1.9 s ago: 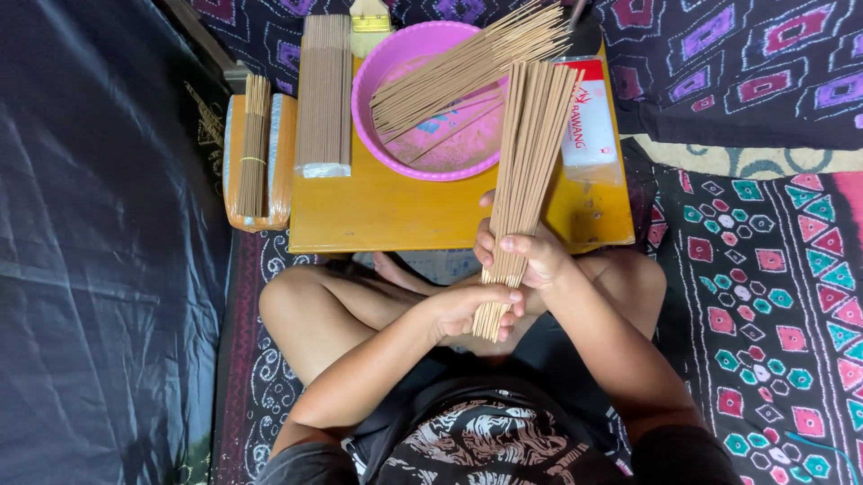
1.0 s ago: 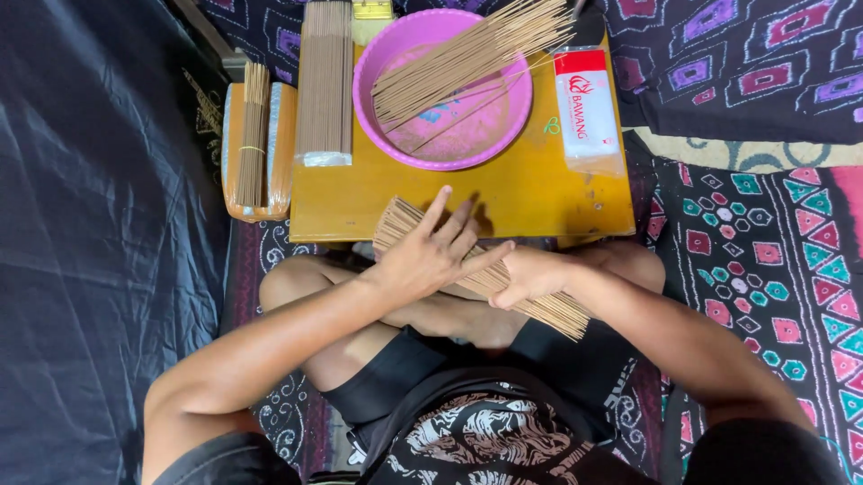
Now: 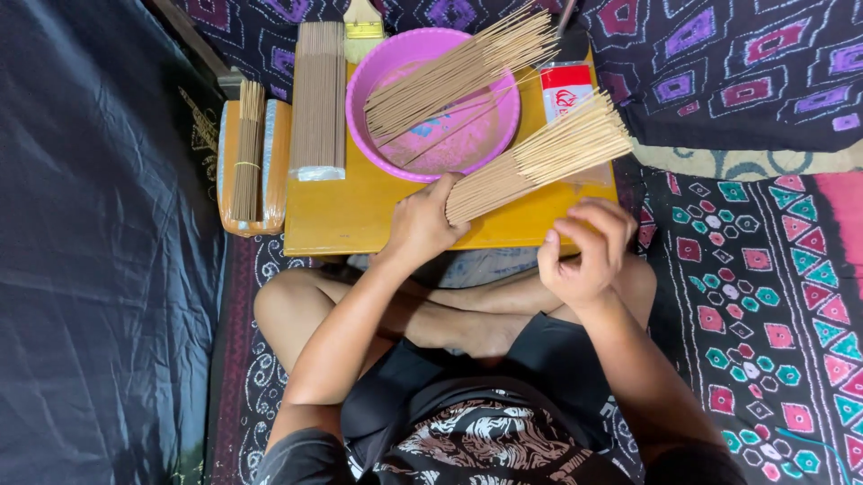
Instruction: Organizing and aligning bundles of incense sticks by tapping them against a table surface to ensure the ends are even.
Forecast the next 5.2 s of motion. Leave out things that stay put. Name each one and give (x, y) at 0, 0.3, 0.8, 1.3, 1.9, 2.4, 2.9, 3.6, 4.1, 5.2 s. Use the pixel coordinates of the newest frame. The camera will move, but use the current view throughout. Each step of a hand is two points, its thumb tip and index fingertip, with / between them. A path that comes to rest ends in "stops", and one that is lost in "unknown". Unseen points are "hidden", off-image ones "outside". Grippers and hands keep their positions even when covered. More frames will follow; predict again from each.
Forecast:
bundle of tan incense sticks: (506, 179) (519, 166) (491, 152) (510, 155) (498, 144) (503, 147) (505, 143) (500, 146) (505, 145) (505, 153)
left hand: (461, 224)/(460, 183) (498, 227)/(499, 187) (506, 209)/(483, 178) (505, 231)/(506, 171) (512, 198)/(484, 151) (521, 206)/(486, 147) (517, 211)/(484, 156) (511, 195)/(471, 148) (517, 196)/(478, 140) (474, 153)/(478, 137)
right hand: (547, 229)/(551, 220) (499, 229)/(502, 133) (451, 179)/(475, 134) (475, 197)/(468, 142) (450, 175)/(468, 145) (463, 176)/(474, 142) (461, 173)/(469, 127) (460, 178)/(470, 141) (468, 178)/(482, 143) (482, 185)/(486, 144)

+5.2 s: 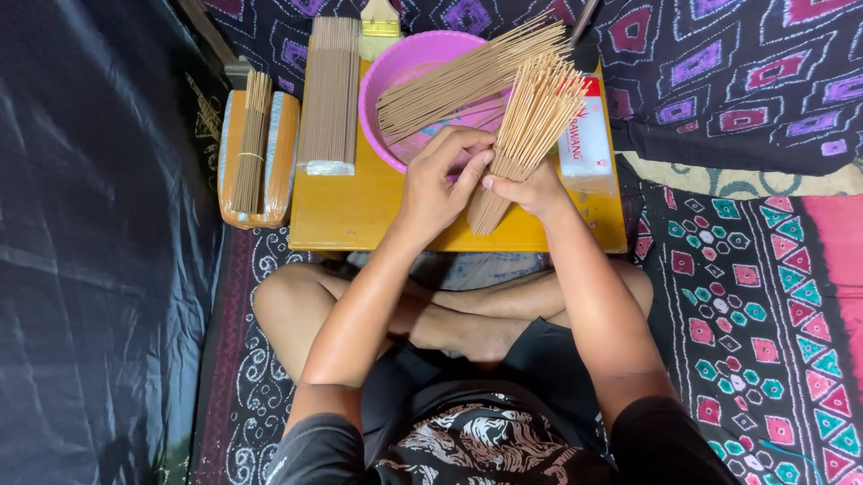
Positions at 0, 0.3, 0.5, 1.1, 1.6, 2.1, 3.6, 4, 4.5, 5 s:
left hand: (490, 154)/(496, 138) (490, 154)/(495, 143) (489, 153)/(493, 145) (473, 140)/(473, 133) (494, 231)/(480, 152) (507, 206)/(485, 162) (513, 200)/(489, 158) (510, 200)/(495, 175) stops
right hand: (488, 187)/(495, 147) (487, 187)/(495, 150) (486, 188)/(493, 151) (481, 187)/(484, 161) (482, 178)/(486, 153) (466, 184)/(474, 148) (470, 175)/(479, 149) (545, 145)/(588, 40) (512, 119)/(505, 62) (544, 117)/(595, 15)

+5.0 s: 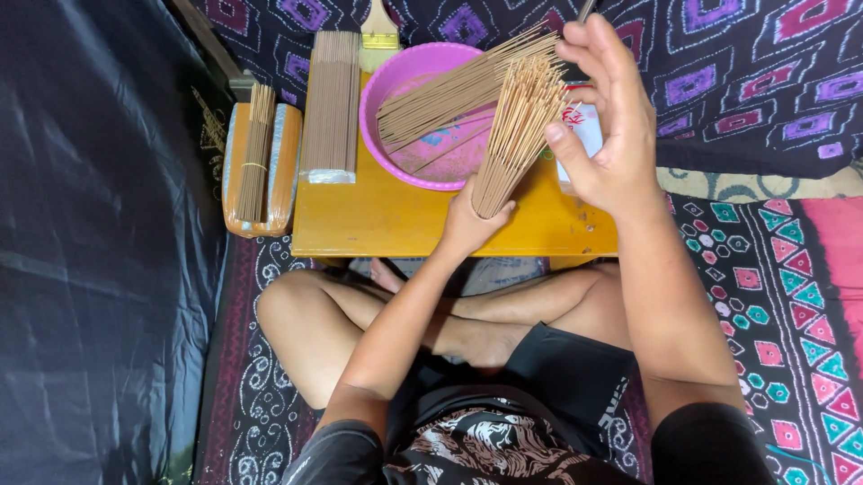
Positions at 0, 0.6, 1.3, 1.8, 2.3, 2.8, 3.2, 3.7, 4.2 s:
left hand: (508, 208)/(493, 184) (508, 209)/(493, 184) (514, 206)/(493, 183) (514, 217)/(493, 195) (517, 218)/(487, 152) (515, 215)/(487, 153) (515, 224)/(497, 177) (515, 217)/(492, 158) (518, 217)/(494, 182)
right hand: (545, 126)/(596, 26) (506, 129)/(521, 53) (528, 191)/(546, 107) (472, 191)/(479, 151) (470, 197)/(476, 160) (477, 182)/(484, 152) (474, 208)/(477, 179) (473, 193)/(479, 161) (474, 187)/(483, 160)

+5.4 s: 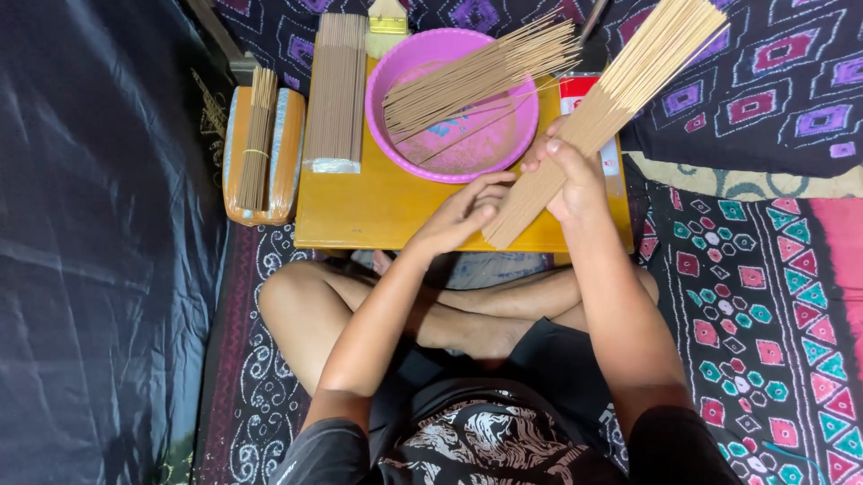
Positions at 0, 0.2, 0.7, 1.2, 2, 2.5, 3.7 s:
bundle of tan incense sticks: (589, 131) (586, 141) (517, 174) (451, 223) (426, 218) (446, 259) (462, 261)
left hand: (497, 208)/(514, 174) (462, 201)/(476, 190) (461, 220)/(455, 180) (480, 206)/(476, 186) (440, 205)/(409, 159) (485, 290)/(484, 240) (470, 290)/(466, 260)
right hand: (551, 144)/(553, 131) (554, 155)/(555, 145) (492, 215)/(502, 185) (443, 264)/(459, 232) (466, 281)/(466, 245) (493, 245)/(490, 240) (542, 230)/(563, 158)

